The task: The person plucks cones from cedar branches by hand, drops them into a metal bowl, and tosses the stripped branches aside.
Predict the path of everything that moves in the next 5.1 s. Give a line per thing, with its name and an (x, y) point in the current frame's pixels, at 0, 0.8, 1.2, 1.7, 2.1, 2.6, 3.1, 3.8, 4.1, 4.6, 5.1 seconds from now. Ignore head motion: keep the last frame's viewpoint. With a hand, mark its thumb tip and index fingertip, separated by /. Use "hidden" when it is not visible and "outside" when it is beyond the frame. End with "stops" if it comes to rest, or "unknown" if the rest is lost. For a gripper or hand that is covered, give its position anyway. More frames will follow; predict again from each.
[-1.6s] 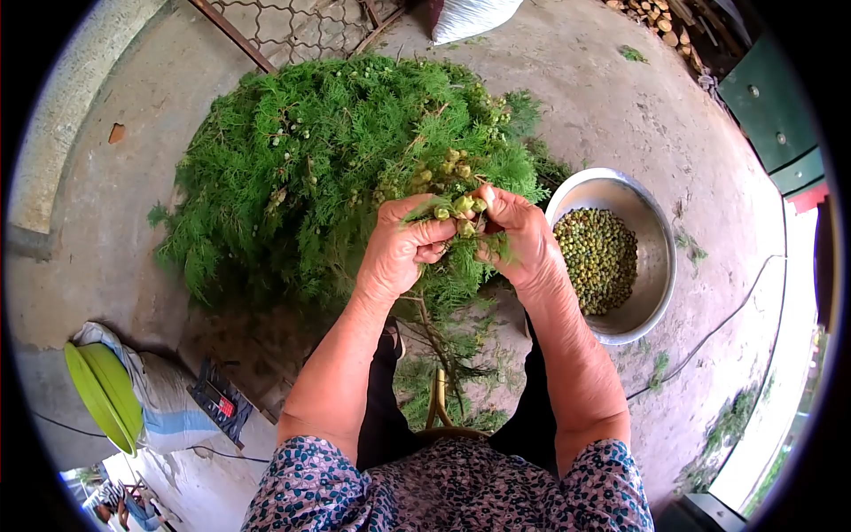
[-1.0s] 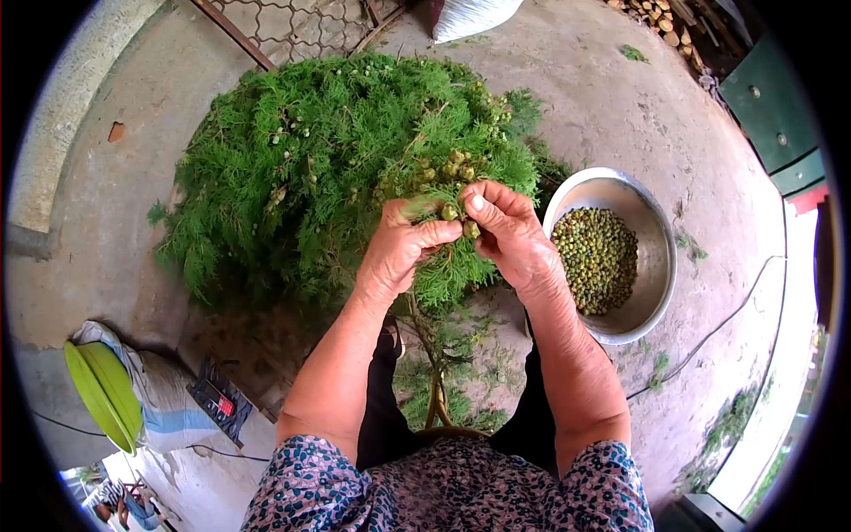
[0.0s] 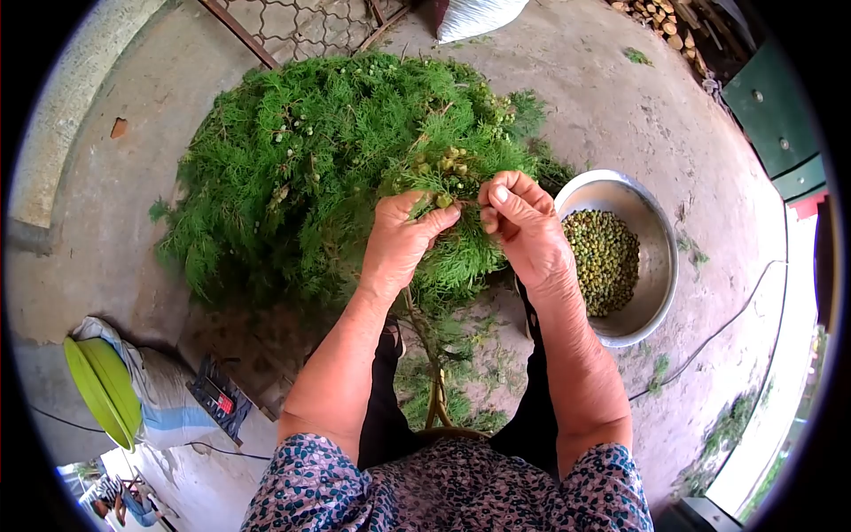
cedar branch with cones: (439, 234) (456, 240) (476, 236) (462, 233) (485, 233) (480, 242) (463, 242) (448, 248) stops
left hand: (456, 209)/(455, 201) (461, 208)/(457, 207) (459, 203)/(454, 199) (511, 299)/(516, 296) (488, 237)/(484, 223) (496, 218)/(496, 214) (472, 202)/(452, 222) (470, 209)/(460, 213) (475, 220)/(470, 217) (462, 215)/(456, 222) (468, 218)/(463, 219)
right hand: (494, 189)/(492, 184) (564, 196)/(563, 186) (626, 195)/(634, 182) (523, 192)/(521, 183) (554, 181)/(551, 169) (549, 179)/(539, 165) (526, 192)/(522, 181) (492, 201)/(493, 174) (483, 205)/(488, 183) (518, 177)/(513, 170) (489, 218)/(488, 194)

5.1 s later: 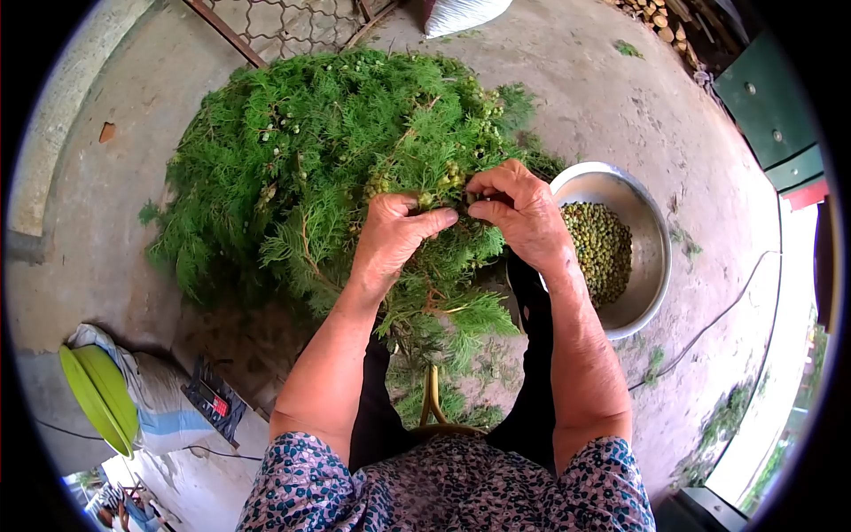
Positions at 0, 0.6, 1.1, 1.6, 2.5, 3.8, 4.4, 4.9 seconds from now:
cedar branch with cones: (428, 245) (431, 244) (428, 242) (432, 244) (439, 254) (457, 260) (451, 255) (446, 252)
left hand: (454, 213)/(449, 214) (457, 212)/(456, 210) (455, 213)/(451, 214) (462, 215)/(461, 217) (474, 234)/(464, 244) (503, 244)/(489, 250) (503, 232)/(493, 222) (483, 227)/(471, 220)
right hand: (476, 212)/(474, 187) (495, 180)/(480, 191) (538, 162)/(525, 161) (474, 215)/(479, 199) (492, 217)/(488, 187) (588, 201)/(579, 196) (534, 206)/(524, 215) (536, 209)/(530, 210)

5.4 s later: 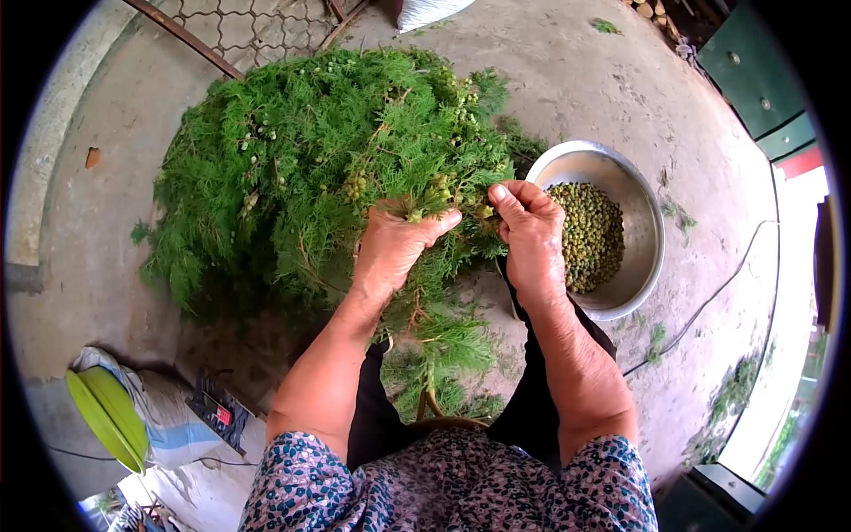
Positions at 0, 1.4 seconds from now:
cedar branch with cones: (415, 245) (396, 242)
left hand: (457, 214)/(449, 208) (414, 204)/(405, 206)
right hand: (494, 188)/(491, 190) (605, 173)/(608, 159)

